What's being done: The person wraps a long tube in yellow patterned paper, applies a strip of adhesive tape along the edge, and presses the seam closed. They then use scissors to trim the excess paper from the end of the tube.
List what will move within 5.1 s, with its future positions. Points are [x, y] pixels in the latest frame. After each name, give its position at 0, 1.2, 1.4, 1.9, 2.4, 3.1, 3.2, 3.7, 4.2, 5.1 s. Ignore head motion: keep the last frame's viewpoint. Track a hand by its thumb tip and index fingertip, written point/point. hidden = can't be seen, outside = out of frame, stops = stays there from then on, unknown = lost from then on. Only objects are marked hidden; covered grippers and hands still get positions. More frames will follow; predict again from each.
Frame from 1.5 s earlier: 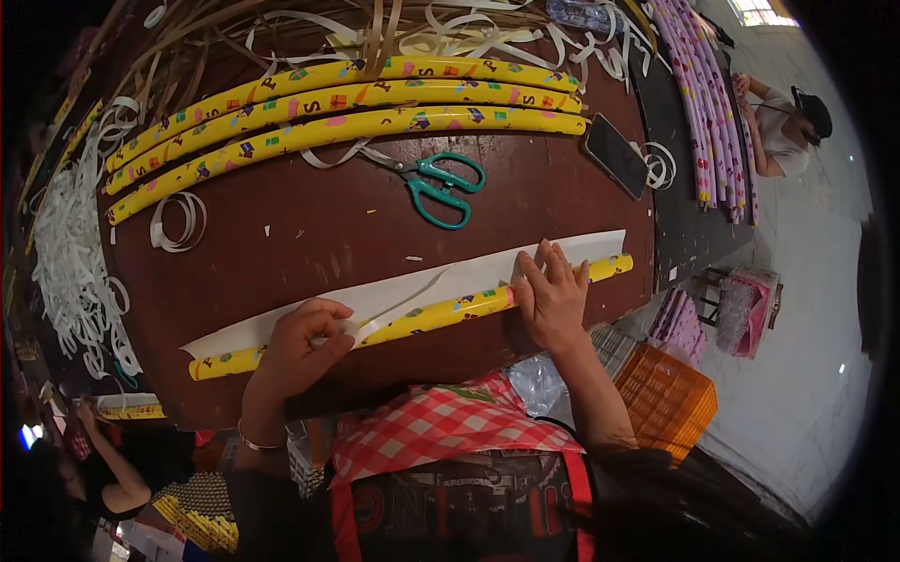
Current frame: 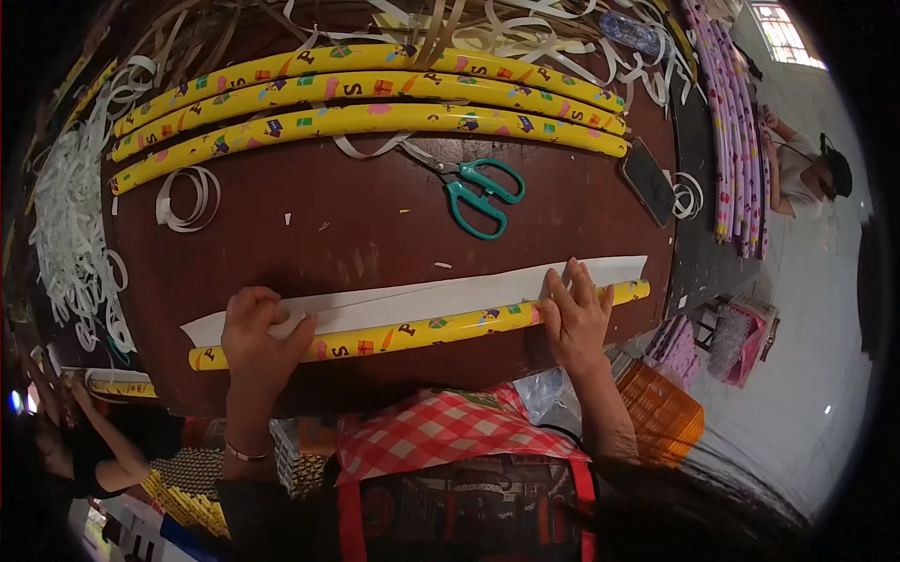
yellow paper-wrapped tube with white flap: [436, 326] [420, 328] [418, 328] [411, 330] [405, 331] [405, 331] [399, 331] [400, 330] stops

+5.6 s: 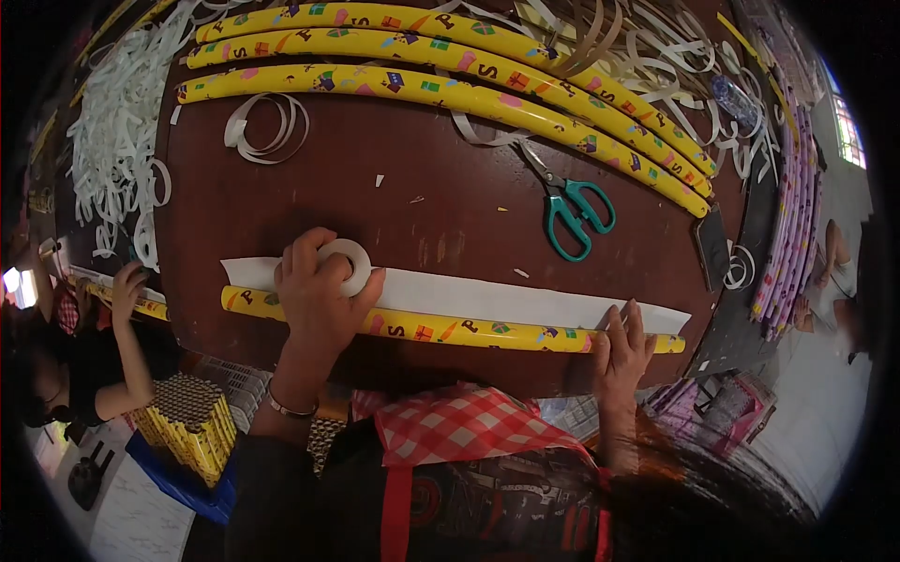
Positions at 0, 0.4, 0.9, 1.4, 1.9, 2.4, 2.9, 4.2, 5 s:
white tape roll: [343, 267] [343, 266] [341, 266] [344, 268] [336, 271] [262, 276] [203, 280] [204, 260] [208, 256]
yellow paper-wrapped tube with white flap: [467, 327] [472, 326] [471, 327] [456, 331] [443, 330] [435, 322] [420, 320] [399, 324] [399, 321]
left hand: [372, 276]/[342, 280] [370, 274]/[344, 277] [372, 272]/[343, 278] [374, 275]/[347, 276] [360, 296]/[332, 283] [276, 311]/[252, 299] [217, 296]/[191, 285] [223, 261]/[199, 271] [225, 258]/[204, 266]
right hand: [599, 335]/[614, 312] [598, 335]/[613, 312] [498, 350]/[515, 311] [426, 346]/[432, 304] [400, 337]/[403, 299] stops

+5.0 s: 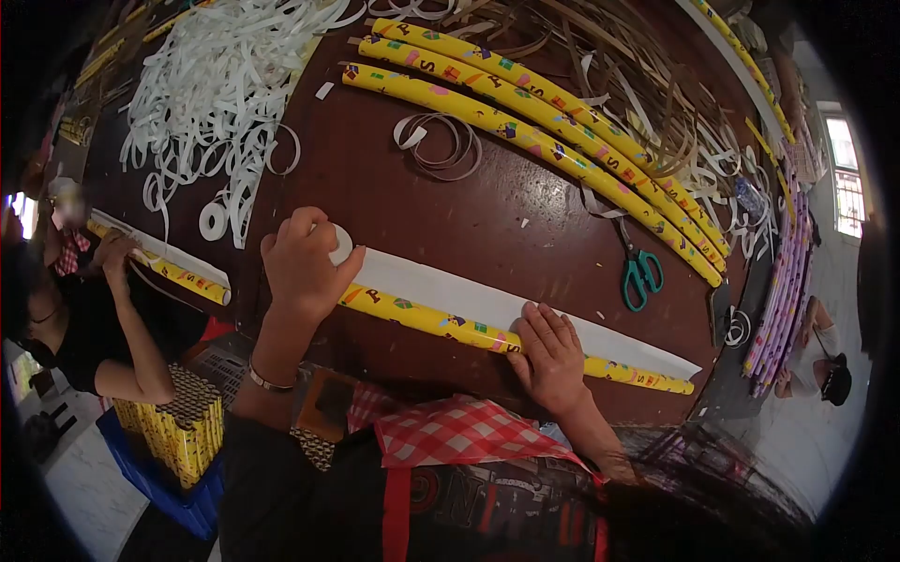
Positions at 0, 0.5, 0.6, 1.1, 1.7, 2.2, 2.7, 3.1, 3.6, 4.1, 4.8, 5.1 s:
white tape roll: [335, 244] [336, 245] [336, 245] [337, 244] [338, 244] [324, 244] [305, 237] [309, 234] [312, 232] [314, 233] stops
left hand: [352, 253]/[330, 253] [352, 254]/[333, 250] [352, 253]/[330, 252] [354, 251]/[334, 245] [352, 249]/[330, 249] [341, 268]/[319, 253] [323, 246]/[297, 237] [327, 244]/[301, 228] [329, 241]/[305, 225] [329, 240]/[307, 226] [341, 243]/[308, 227] [340, 241]/[309, 227]
right hand: [510, 357]/[521, 323] [511, 356]/[521, 322] [511, 356]/[522, 323] [504, 354]/[515, 319] [411, 329]/[410, 287] [409, 325]/[410, 282] unknown

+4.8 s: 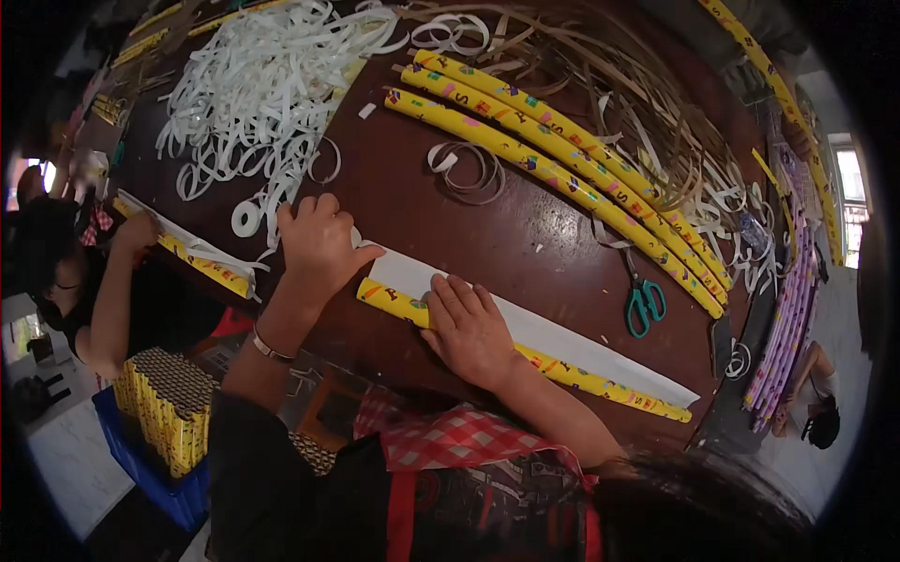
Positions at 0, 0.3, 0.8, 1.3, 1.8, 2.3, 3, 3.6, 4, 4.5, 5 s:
white tape roll: [353, 237] [351, 238] [343, 247] [339, 256] stops
yellow paper-wrapped tube with white flap: [532, 354] [533, 359] [532, 361] [529, 365] [548, 361] [529, 349] [522, 335] [529, 330] [527, 330] [532, 340] [537, 354]
left hand: [371, 251]/[343, 233] [369, 250]/[343, 234] [360, 263]/[343, 252] [412, 328]/[412, 286] [412, 324]/[420, 289] [446, 345]/[454, 300] [496, 353]/[495, 326] [496, 353]/[494, 325] [496, 353]/[494, 325] [492, 353]/[497, 322] [485, 353]/[489, 329]
right hand: [427, 331]/[434, 291] [428, 333]/[434, 295] [427, 331]/[433, 296] [428, 329]/[432, 295] [455, 344]/[465, 309] [509, 361]/[521, 333] [539, 368]/[548, 343] [601, 381]/[608, 360] [598, 378]/[605, 359] [609, 363]/[621, 345] [644, 309]/[655, 294]

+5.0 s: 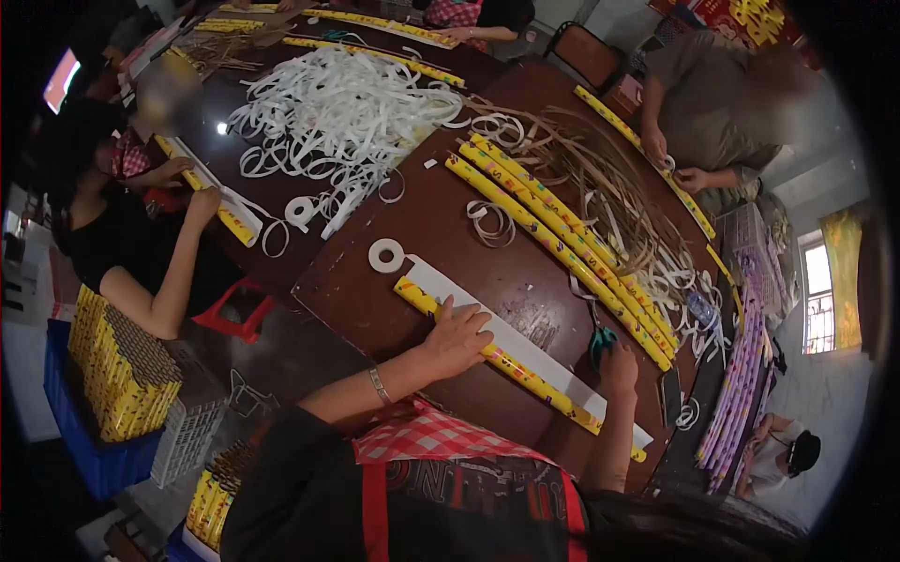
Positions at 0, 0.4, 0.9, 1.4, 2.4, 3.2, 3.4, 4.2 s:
teal-handled scissors: [600, 334] [600, 334] [596, 338] [526, 346] [523, 273] [456, 236] stops
yellow paper-wrapped tube with white flap: [519, 368] [515, 368] [515, 368] [510, 365] [491, 358] [480, 348] [477, 344] [473, 342]
left hand: [478, 361]/[486, 339] [472, 356]/[481, 338] [470, 355]/[480, 338] [456, 330]/[444, 303] [390, 266]/[378, 232] [405, 260]/[404, 254] stops
right hand: [604, 351]/[613, 341] [604, 356]/[612, 337] [600, 363]/[610, 345] [527, 368]/[543, 346] [531, 297]/[537, 267] [478, 237]/[464, 219] [474, 231]/[461, 216] [474, 228]/[461, 213]

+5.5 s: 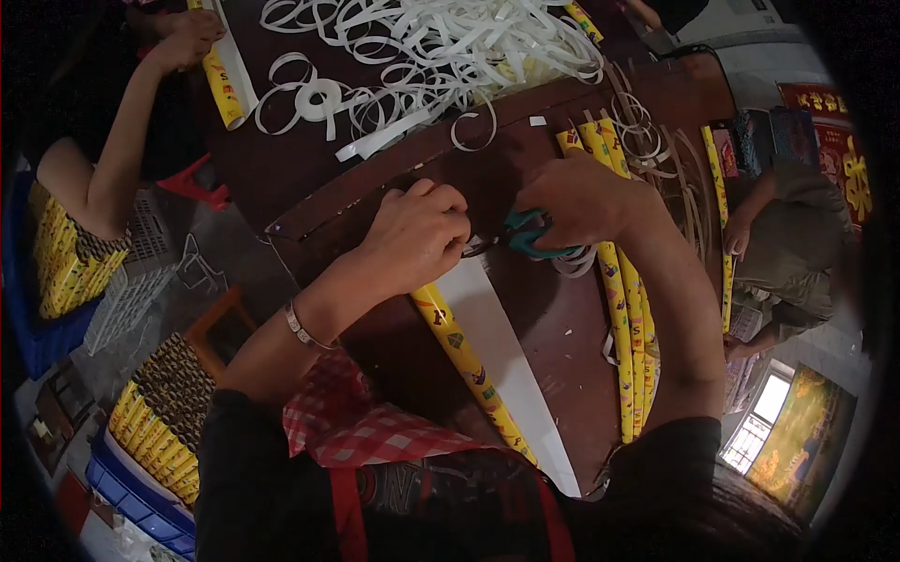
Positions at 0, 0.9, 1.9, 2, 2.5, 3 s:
teal-handled scissors: [512, 237] [512, 240] [507, 237] [506, 237] [507, 236] [525, 225]
right hand: [544, 244]/[536, 217] [546, 248]/[539, 220] [546, 244]/[542, 220] [545, 245]/[540, 220] [548, 244]/[539, 219] [556, 231]/[552, 206]

